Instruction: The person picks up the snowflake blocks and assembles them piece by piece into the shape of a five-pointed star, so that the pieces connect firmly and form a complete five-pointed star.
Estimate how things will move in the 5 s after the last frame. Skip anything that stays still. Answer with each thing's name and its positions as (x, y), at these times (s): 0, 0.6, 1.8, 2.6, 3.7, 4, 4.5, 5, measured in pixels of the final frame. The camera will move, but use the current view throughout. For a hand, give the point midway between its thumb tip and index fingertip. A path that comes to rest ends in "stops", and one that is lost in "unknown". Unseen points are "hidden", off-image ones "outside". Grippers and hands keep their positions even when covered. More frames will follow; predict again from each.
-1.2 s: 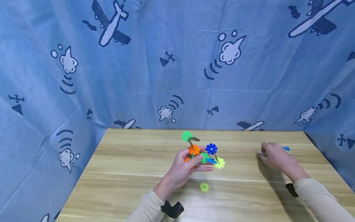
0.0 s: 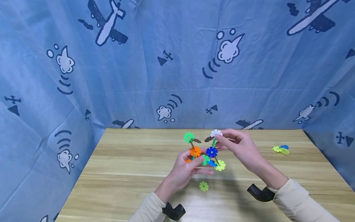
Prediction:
white, green and brown snowflake piece: (215, 136) (212, 137) stops
single yellow-green snowflake block: (204, 186) (204, 186) (204, 186) (204, 186) (204, 186) (204, 186) (204, 187) (229, 130)
left hand: (214, 154) (213, 155) (204, 149) (199, 146) (197, 140) stops
right hand: (221, 137) (218, 138) (214, 142) (217, 141) (218, 140) (222, 154) (210, 188) (232, 131)

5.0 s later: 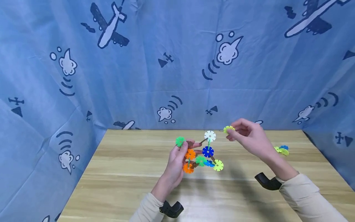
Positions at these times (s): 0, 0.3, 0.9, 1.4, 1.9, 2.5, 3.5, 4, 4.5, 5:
white, green and brown snowflake piece: (209, 138) (212, 143) (213, 139) (214, 135) hidden hidden (215, 143) (218, 145) stops
single yellow-green snowflake block: (229, 130) (207, 137) (203, 143) (203, 143) (200, 145) stops
yellow and blue snowflake piece: (282, 150) (282, 150) (282, 150) (282, 150) (282, 150) (282, 150) (282, 150) (276, 150) (271, 149) (241, 123)
left hand: (198, 141) (200, 142) (201, 140) (201, 139) (202, 141) (204, 144) stops
right hand: (231, 131) (215, 136) (209, 142) (209, 141) (207, 145) (207, 144) (222, 129) unknown

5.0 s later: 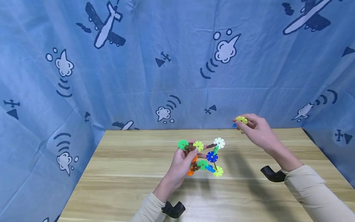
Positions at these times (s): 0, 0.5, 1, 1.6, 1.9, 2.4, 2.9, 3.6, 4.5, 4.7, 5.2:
white, green and brown snowflake piece: (218, 144) (219, 145) (218, 146) (218, 146) (217, 147) (215, 148) (213, 150) (211, 146) (210, 135) (211, 133) (206, 139)
single yellow-green snowflake block: (198, 146) (198, 146) (196, 145) (196, 146) (196, 146) (195, 147) (195, 149) (192, 147) (189, 145) (190, 150) (188, 157)
yellow and blue snowflake piece: (240, 122) (210, 131) (208, 135) (206, 136) (206, 137) (205, 139) (204, 140) (199, 138) (192, 134) (190, 138) (187, 147)
left hand: (203, 146) (204, 146) (202, 145) (202, 148) (203, 150) (204, 152) (204, 154) (200, 150) (193, 147) (196, 152) (203, 153)
right hand: (241, 122) (213, 131) (210, 135) (210, 137) (210, 138) (210, 141) (206, 141) (206, 132) (213, 140) (215, 140) (211, 144)

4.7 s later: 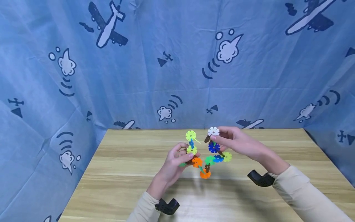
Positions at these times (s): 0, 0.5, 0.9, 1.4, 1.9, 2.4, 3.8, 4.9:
multicolored snowflake block assembly: (205, 155) (203, 162) (202, 163) stops
white, green and brown snowflake piece: (212, 133) (208, 138) (206, 139) (204, 141) (206, 141) (208, 142) (210, 145) hidden
single yellow-green snowflake block: (192, 150) (190, 157) (190, 160) (189, 163) (190, 163) hidden (189, 161) (189, 158)
yellow and blue snowflake piece: (191, 138) (189, 146) (186, 147) (185, 148) (187, 148) (187, 149) (185, 146) (184, 144)
left hand: (198, 152) (205, 153) (204, 151) (202, 154) (203, 154) (204, 155) (200, 148) (199, 145)
right hand: (217, 140) (212, 144) (211, 143) (209, 132) (197, 154) (205, 148) (208, 148) (204, 148)

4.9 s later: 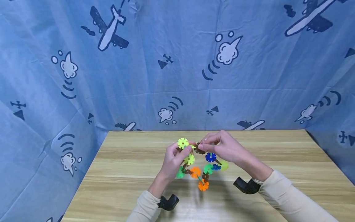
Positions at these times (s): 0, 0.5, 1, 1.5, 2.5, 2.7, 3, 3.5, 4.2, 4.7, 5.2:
white, green and brown snowflake piece: hidden hidden hidden (207, 145) (210, 142) (211, 142) (211, 141) (213, 140) (215, 140) (218, 143) (221, 159)
single yellow-green snowflake block: (189, 159) (189, 158) (189, 158) (187, 159) hidden hidden hidden hidden (194, 158) (195, 154) (199, 161)
yellow and blue snowflake piece: (184, 145) (184, 144) (184, 144) (183, 145) (184, 145) (186, 145) (187, 145) (187, 145) (188, 143) (195, 141) (203, 152)
single brown snowflake block: (200, 148) (199, 146) (198, 147) (195, 148) (198, 147) (199, 147) (200, 147) (201, 147) (202, 146) (205, 146) (209, 159)
left hand: (199, 146) (199, 143) (197, 143) (197, 144) (202, 149) (204, 149) (204, 148) (205, 148) (205, 145) (203, 142) (208, 154)
right hand: (204, 149) (203, 145) (202, 145) (206, 141) (213, 144) (213, 144) (213, 144) (213, 145) (212, 144) (217, 140) (222, 157)

